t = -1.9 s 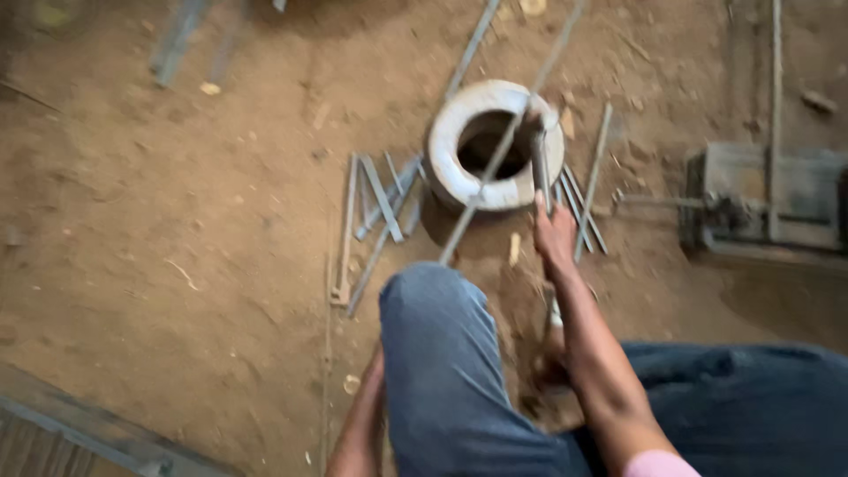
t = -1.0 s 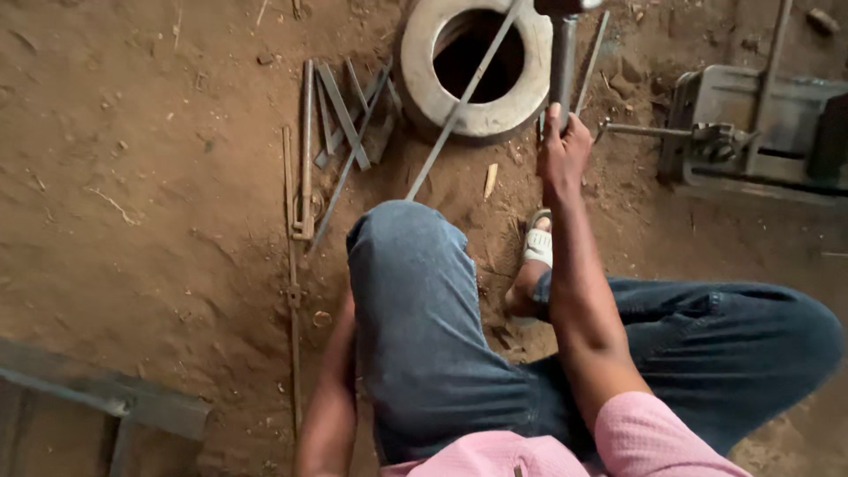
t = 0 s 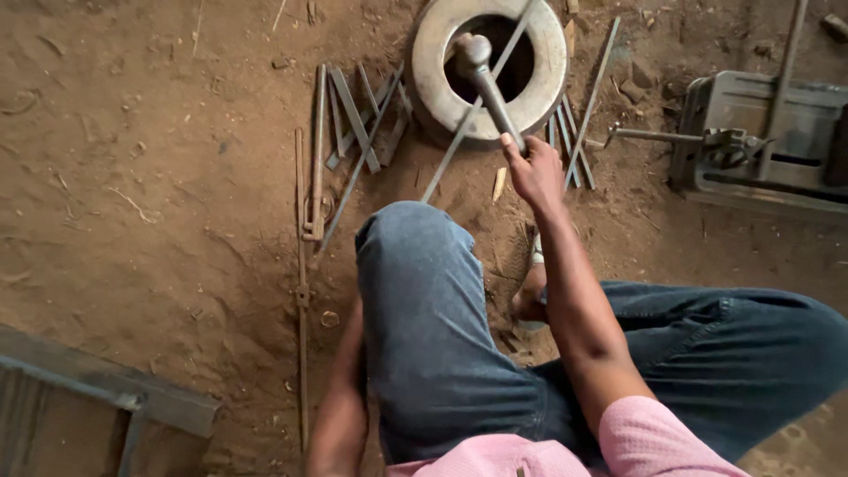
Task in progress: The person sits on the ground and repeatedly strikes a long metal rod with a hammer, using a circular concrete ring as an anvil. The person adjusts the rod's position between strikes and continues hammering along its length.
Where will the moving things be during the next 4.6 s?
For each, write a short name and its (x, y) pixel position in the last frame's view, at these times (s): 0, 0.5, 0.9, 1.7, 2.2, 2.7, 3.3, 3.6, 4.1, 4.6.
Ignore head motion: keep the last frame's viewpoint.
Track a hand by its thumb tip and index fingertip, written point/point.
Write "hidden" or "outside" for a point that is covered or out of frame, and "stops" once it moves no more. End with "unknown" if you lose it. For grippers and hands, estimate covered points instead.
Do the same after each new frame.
long square metal rod: (468, 119) (464, 125) (471, 114) (464, 117) (444, 72) (486, 98) (501, 93) stops
hammer with metal pipe handle: (493, 99) (604, 90) (597, 74) (586, 50) (605, 53) (575, 52) (586, 45) (632, 22) (624, 27) (643, 22)
left hand: (370, 264)/(371, 259) (369, 260)/(371, 260) (369, 260)/(373, 264) (375, 262)/(378, 276) (356, 142)/(337, 169) (453, 201)/(446, 218) (467, 200)/(461, 217) (467, 202)/(460, 220) (464, 192)/(460, 208) (468, 191)/(462, 206)
right hand: (504, 134)/(516, 153) (543, 137)/(537, 149) outside (574, 65)/(586, 75) (586, 75)/(611, 95) (571, 81)/(595, 97) (587, 66)/(595, 78) (615, 17)/(621, 32) (599, 29)/(621, 23) (620, 8)/(634, 12)

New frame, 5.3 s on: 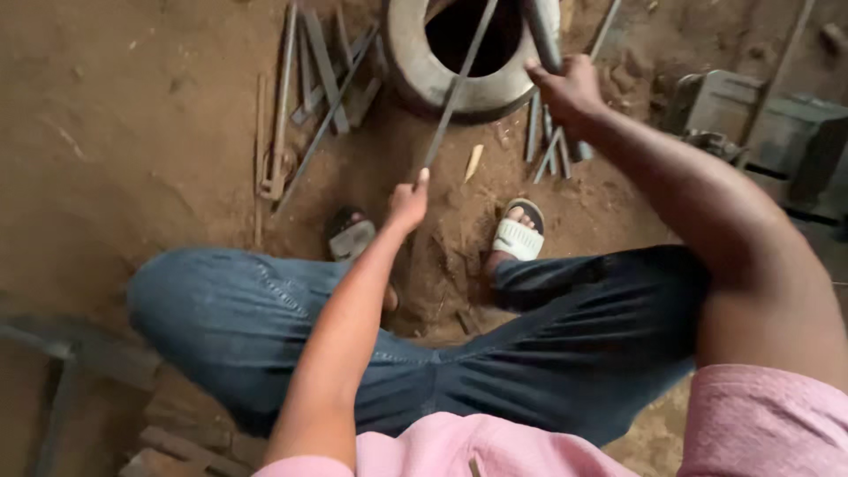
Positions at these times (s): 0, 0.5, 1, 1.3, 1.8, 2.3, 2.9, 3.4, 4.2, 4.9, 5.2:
long square metal rod: (465, 69) (462, 65) (433, 68) (421, 68) (442, 75) (445, 72) (505, 78) (632, 56) (631, 39) (628, 51) (626, 57)
hammer with metal pipe handle: (546, 46) outside (526, 27) (523, 24) (568, 11) (532, 15) (624, 40) (723, 128) (711, 113) (705, 112) (702, 112)
left hand: (422, 185)/(415, 210) (422, 177)/(419, 202) (367, 147)/(348, 161) (353, 134)/(336, 148) (386, 151)/(373, 168) (395, 155)/(381, 174) (523, 117)/(512, 140) (662, 74)/(653, 87) (638, 53)/(651, 60) (636, 56)/(652, 55) (642, 69)/(665, 39)
right hand: (523, 75)/(550, 94) outside (510, 55)/(518, 76) (521, 50)/(523, 85) (565, 8)/(551, 31) (537, 17)/(522, 52) outside/(620, 3) (715, 125)/(704, 141) (703, 101)/(690, 121) (701, 104)/(687, 121) (697, 105)/(688, 125)

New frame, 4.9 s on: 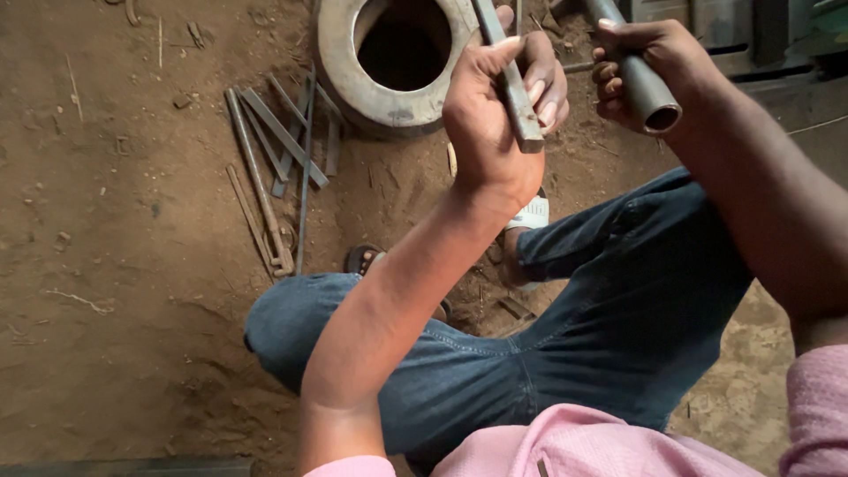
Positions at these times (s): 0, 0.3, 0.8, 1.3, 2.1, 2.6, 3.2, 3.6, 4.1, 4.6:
long square metal rod: (497, 40) (498, 44) (509, 44) (508, 44) (501, 58) (384, 109) (316, 118) (307, 109) (295, 118) (312, 108)
hammer with metal pipe handle: (616, 34) (613, 36) (608, 42) (603, 52) (598, 51) (567, 47) (506, 42) (386, 39) (408, 12) outside
left hand: (507, 42)/(522, 33) (518, 52)/(529, 9) (550, 55)/(541, 57) (546, 62)/(538, 56) (544, 75)/(529, 34) (409, 220)/(395, 188) (277, 231)/(274, 238) (260, 227)/(252, 239) (257, 224)/(245, 249) (257, 223)/(251, 245)
right hand: (608, 28)/(603, 50) (605, 31)/(605, 54) (602, 37)/(595, 60) (593, 46)/(590, 70) (594, 48)/(585, 69) (559, 51)/(559, 70) (486, 71)/(498, 88) (386, 47)/(407, 64) (395, 36)/(402, 41) outside/(406, 21)

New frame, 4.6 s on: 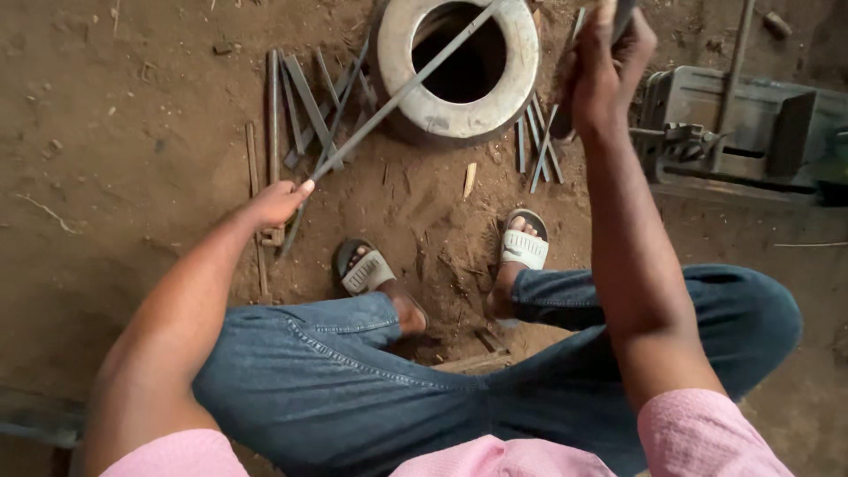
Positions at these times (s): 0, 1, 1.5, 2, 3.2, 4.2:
long square metal rod: (404, 90) (403, 90) (395, 91) (405, 94) (434, 135) (427, 135)
hammer with metal pipe handle: (615, 20) (571, 39) (508, 52) (507, 54) (543, 48) outside
left hand: (311, 183)/(294, 203) (315, 169)/(289, 201) (314, 172)/(290, 205) (317, 170)/(299, 202) (385, 261)/(386, 272) (356, 289)/(352, 309)
right hand: (603, 21)/(587, 43) (532, 48)/(548, 72) (497, 79)/(510, 94) (501, 83)/(508, 87) (540, 74)/(529, 99) (572, 1)/(564, 38)

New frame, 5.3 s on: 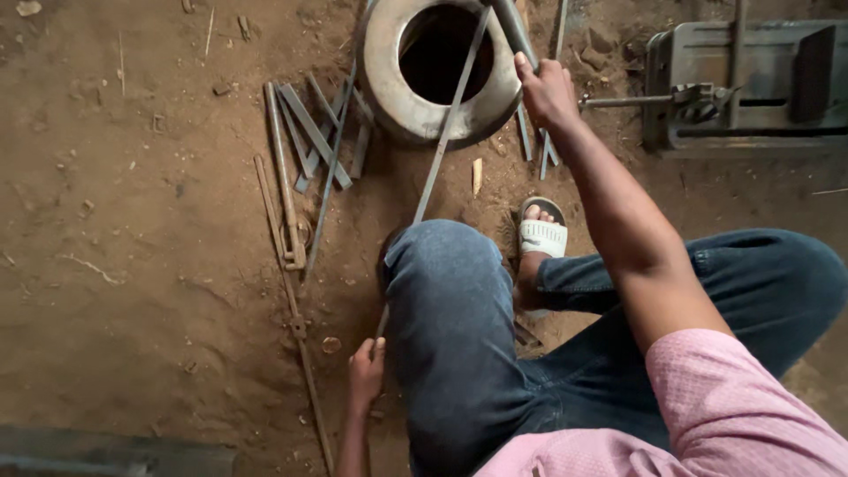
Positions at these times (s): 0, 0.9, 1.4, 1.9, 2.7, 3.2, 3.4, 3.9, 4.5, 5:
long square metal rod: (437, 159) (408, 157) (413, 166) (413, 170) (412, 169) (416, 157) (426, 138) (473, 83) outside (682, 3)
hammer with metal pipe handle: (518, 37) (519, 16) (502, 17) (543, 1) (503, 8) (627, 45) (641, 112) (663, 150) (623, 176) (569, 235)
left hand: (379, 338)/(377, 349) (363, 359)/(365, 380) (361, 360)/(364, 380) (355, 376)/(358, 399) (351, 390)/(358, 413) (352, 370)/(359, 394) (371, 333)/(377, 350) (446, 184)/(434, 215) outside (727, 20)/(720, 69)
right hand: (518, 51)/(530, 81) (522, 17)/(523, 56) (504, 14)/(510, 44) outside/(533, 30) (504, 12)/(513, 36) (603, 67)/(609, 79) (626, 154)/(639, 160) (639, 181)/(655, 193) (595, 192)/(613, 210) (543, 222)/(551, 235)

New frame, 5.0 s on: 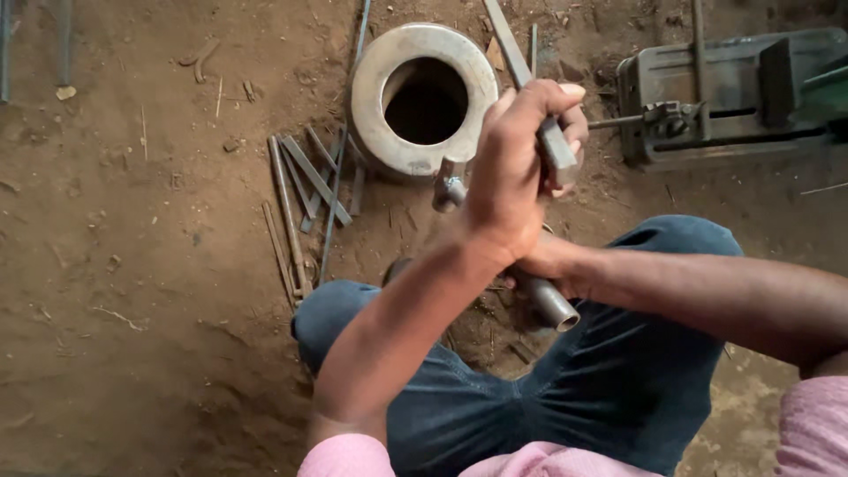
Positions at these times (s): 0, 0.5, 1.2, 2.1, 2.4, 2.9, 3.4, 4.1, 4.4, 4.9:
long square metal rod: (521, 73) (541, 82) (550, 91) (537, 83) (539, 89) (491, 89) (501, 104) (501, 113) (512, 111) (512, 108)
hammer with metal pipe handle: (510, 258) (478, 234) (485, 233) (486, 232) (482, 227) (526, 271) (505, 246) (496, 234) stops
left hand: (560, 84)/(563, 125) (609, 119)/(603, 128) (641, 120)/(618, 133) (592, 114)/(601, 119) (604, 136)/(594, 144) (481, 100)/(533, 109) (531, 119)/(533, 142) (564, 152)/(541, 160) (578, 192)/(552, 165) (570, 178)/(549, 154)
right hand: (486, 249)/(494, 260) (488, 277)/(472, 260) (499, 268)/(481, 254) (488, 269)/(486, 264) (493, 259)/(495, 261) (486, 241)/(492, 254) (486, 250)/(494, 261) (495, 243)/(497, 254) (495, 239)/(493, 249) (492, 234)/(487, 245)

